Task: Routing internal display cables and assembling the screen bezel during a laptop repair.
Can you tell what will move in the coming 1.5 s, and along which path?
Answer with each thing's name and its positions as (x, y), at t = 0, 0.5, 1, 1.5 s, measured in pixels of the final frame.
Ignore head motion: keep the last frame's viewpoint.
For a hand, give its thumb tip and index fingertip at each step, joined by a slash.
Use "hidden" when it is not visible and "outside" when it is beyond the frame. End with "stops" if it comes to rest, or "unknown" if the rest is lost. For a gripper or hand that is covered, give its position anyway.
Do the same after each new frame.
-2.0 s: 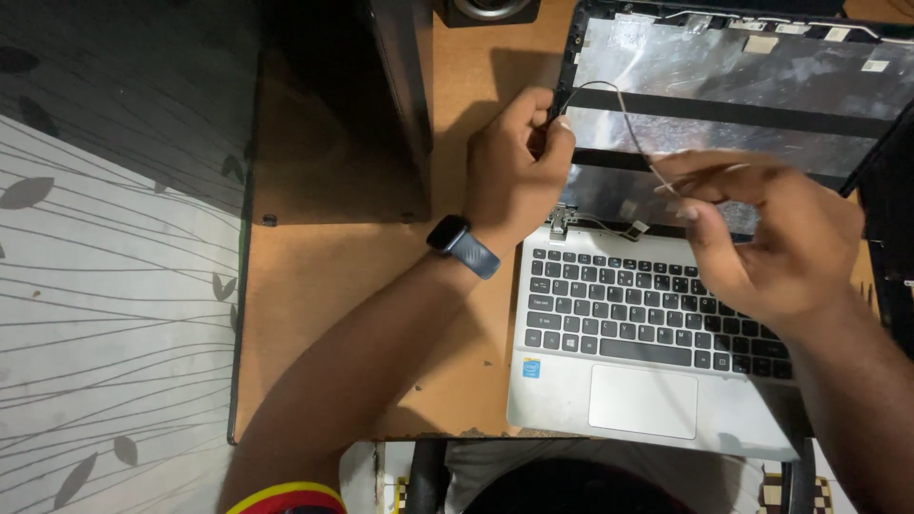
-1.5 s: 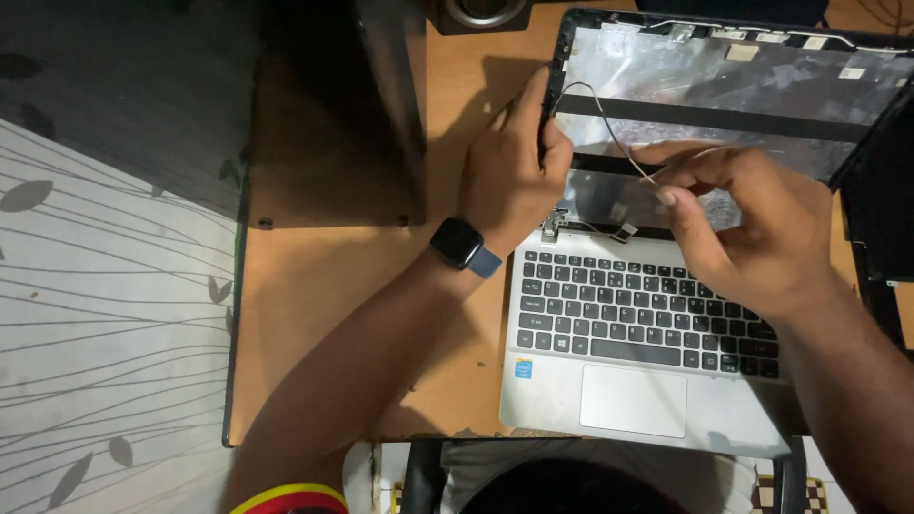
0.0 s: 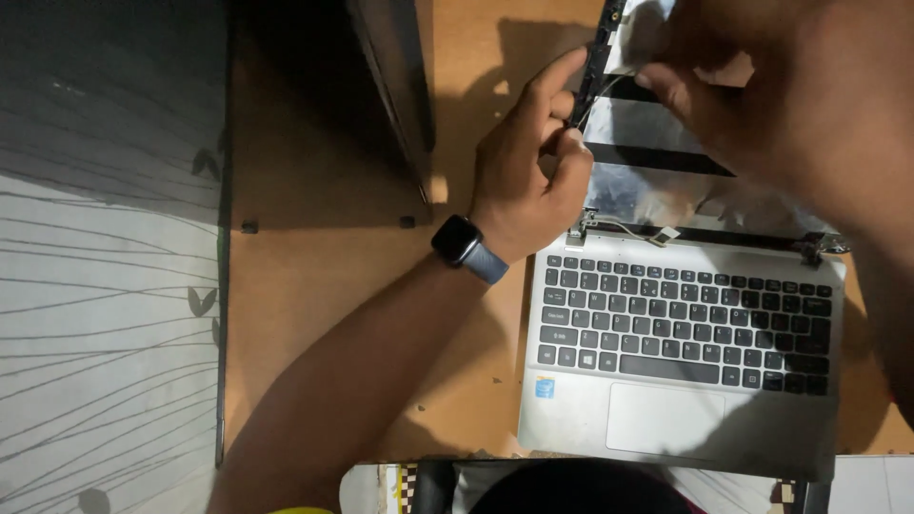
thin grey display cable: (623, 79) (621, 81) (618, 102) (597, 108)
left hand: (569, 142)/(574, 58) (565, 136)/(577, 67) (565, 137)/(578, 69) (565, 138)/(573, 79)
right hand: (649, 69)/(683, 70) (630, 91)/(653, 82) (637, 111)/(657, 107) (608, 114)/(614, 109)

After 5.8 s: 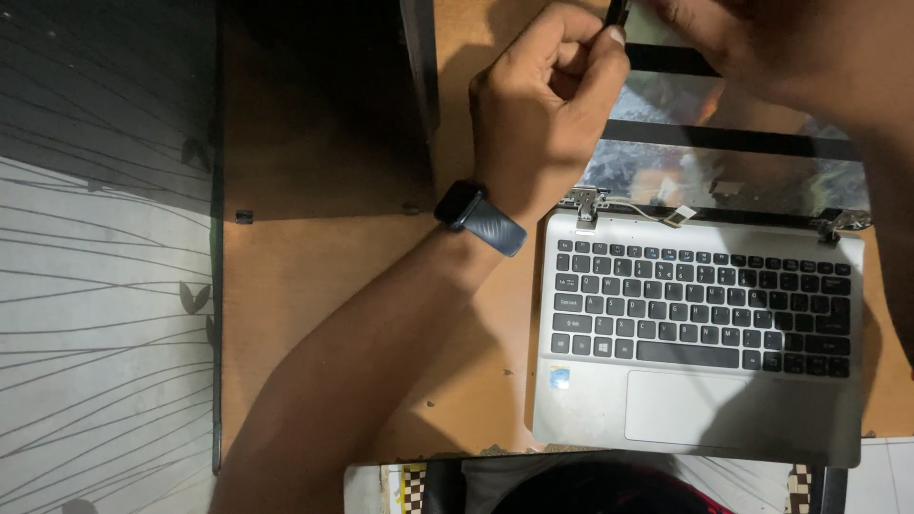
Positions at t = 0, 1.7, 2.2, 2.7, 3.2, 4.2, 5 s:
thin grey display cable: hidden (640, 10) (640, 12) (640, 14) (640, 16) (638, 16) outside
left hand: (613, 38)/(602, 75) (621, 36)/(620, 53) (615, 46)/(624, 43) (629, 38)/(601, 72) (623, 41)/(633, 14) (618, 41)/(636, 11) (622, 43)/(626, 9)

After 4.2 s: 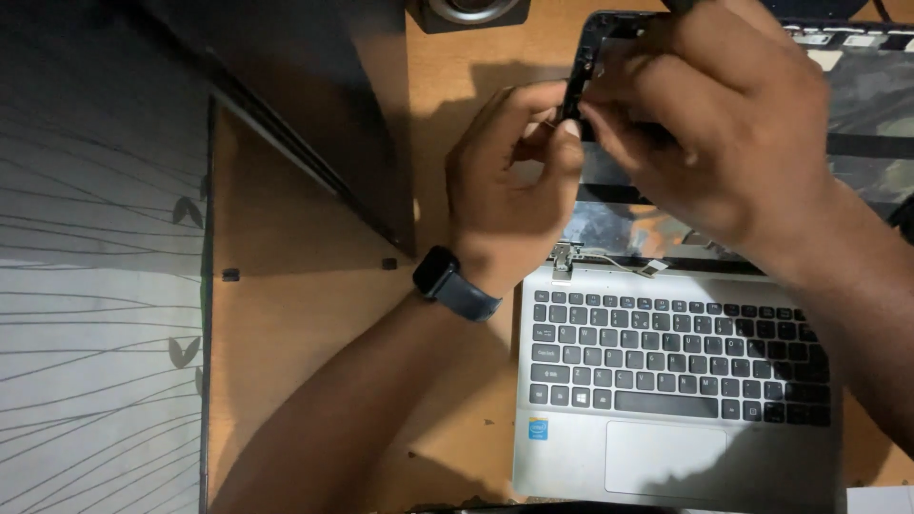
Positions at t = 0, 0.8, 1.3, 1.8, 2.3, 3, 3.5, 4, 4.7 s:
thin grey display cable: (583, 103) (589, 68) (589, 52) (612, 27) (628, 35) (625, 34) (633, 33) (624, 38) (607, 45)
left hand: (564, 127)/(579, 100) (568, 129)/(573, 95) (571, 110)/(572, 89) (580, 83)/(590, 77) (577, 78)/(593, 56) (585, 57)/(595, 65) (563, 79)/(587, 48) (577, 66)/(588, 52) (572, 70)/(585, 43)
right hand: (580, 87)/(615, 93) (630, 28)/(623, 37) (621, 26)/(630, 14) unknown

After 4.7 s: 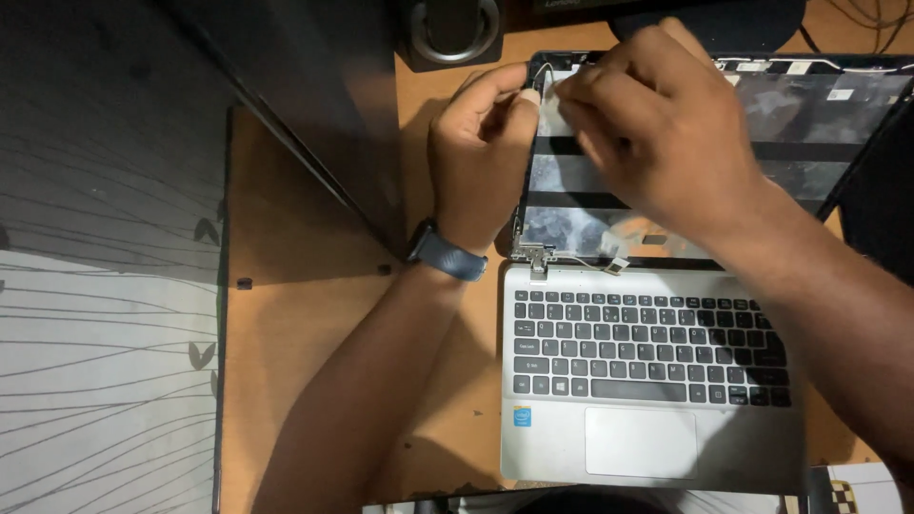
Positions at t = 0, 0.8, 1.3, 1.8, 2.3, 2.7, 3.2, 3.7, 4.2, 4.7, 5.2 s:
thin grey display cable: (551, 76) (554, 72) (559, 65) (561, 64) (600, 65) (617, 46) (586, 95) (597, 84) (591, 80) (592, 79) (593, 71)
left hand: (526, 97)/(537, 75) (539, 83)/(550, 88) (538, 71)/(545, 102) (540, 71)/(549, 78) (549, 63)/(564, 65) (546, 61)/(563, 63) (543, 57)/(563, 53) (535, 75)/(563, 57) (550, 70)/(565, 54) (554, 73)/(561, 67) (552, 69)/(560, 71)
right hand: (561, 95)/(572, 95) (614, 75)/(605, 129) (577, 62)/(584, 78) (581, 66)/(593, 69) (668, 67)/(666, 61) (656, 40)/(683, 43) (618, 128)/(627, 112) (629, 99)/(644, 91) (620, 101)/(634, 88) (621, 76)/(650, 84) (649, 57)/(667, 81)

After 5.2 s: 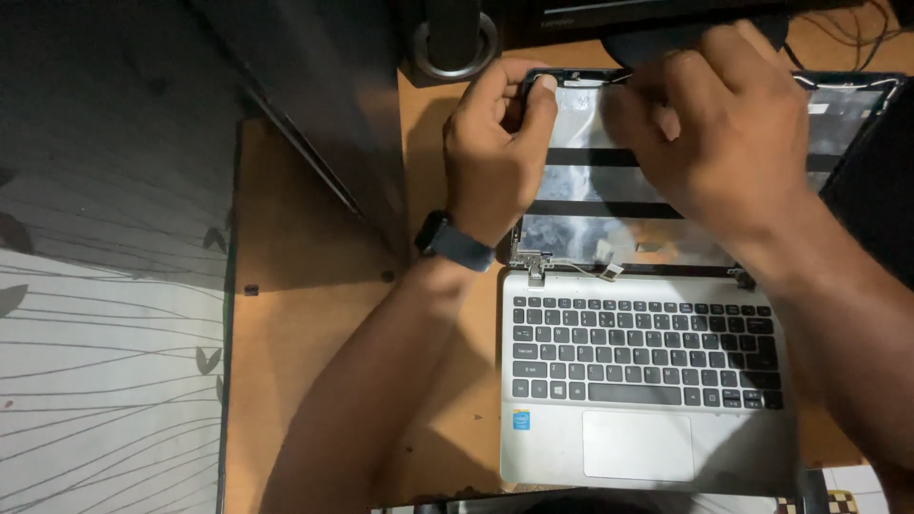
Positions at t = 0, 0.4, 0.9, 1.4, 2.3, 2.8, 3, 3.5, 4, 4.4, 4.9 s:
thin grey display cable: (583, 87) (596, 90) (600, 65) (596, 74) (595, 92) (597, 78) (597, 71) (591, 63) (603, 86) (621, 89) (628, 77)
left hand: (545, 86)/(552, 88) (538, 96)/(555, 77) (558, 99)/(558, 80) (552, 89)/(559, 78) (553, 84)/(558, 73) (554, 83)/(558, 74) (552, 80)/(557, 74) (553, 81)/(566, 64) (562, 84)/(568, 67) (575, 84)/(570, 70) (584, 80)/(569, 73)
right hand: (636, 74)/(653, 96) (633, 86)/(656, 96) (656, 54)/(675, 52) (660, 87)/(677, 66) (642, 102)/(657, 85) (641, 77)/(643, 95) (644, 69)/(655, 65) (645, 35)/(655, 23) (649, 88)/(655, 94) (659, 98)/(678, 99) (652, 84)/(685, 105)

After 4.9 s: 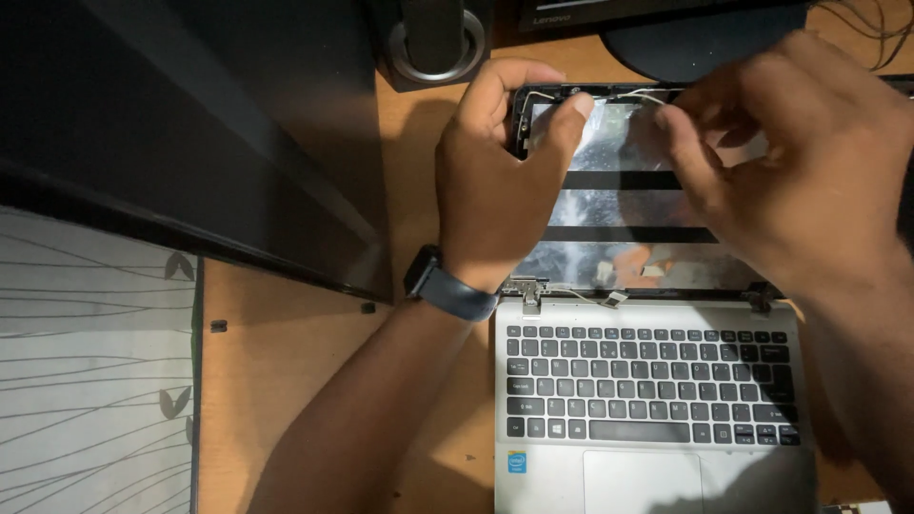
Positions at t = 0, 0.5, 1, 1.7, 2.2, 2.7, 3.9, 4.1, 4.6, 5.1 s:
thin grey display cable: (631, 96) (619, 108) (623, 99) (627, 100) (624, 106) (624, 106) (623, 108) (631, 95) (637, 97) (711, 97)
left hand: (580, 102)/(563, 93) (580, 101)/(562, 89) (592, 104)/(558, 90) (591, 104)/(565, 85) (596, 99)/(568, 83) (591, 100)/(567, 89) (594, 97)/(578, 83) (595, 97)/(579, 84) (610, 97)/(587, 85) (650, 107)/(667, 93)
right hand: (658, 100)/(698, 126) (650, 122)/(675, 127) (656, 94)/(693, 118) (660, 94)/(693, 119) (649, 110)/(676, 127) (643, 120)/(671, 128) (634, 118)/(666, 126) (650, 92)/(689, 115) (647, 105)/(686, 111) (729, 111)/(750, 118)

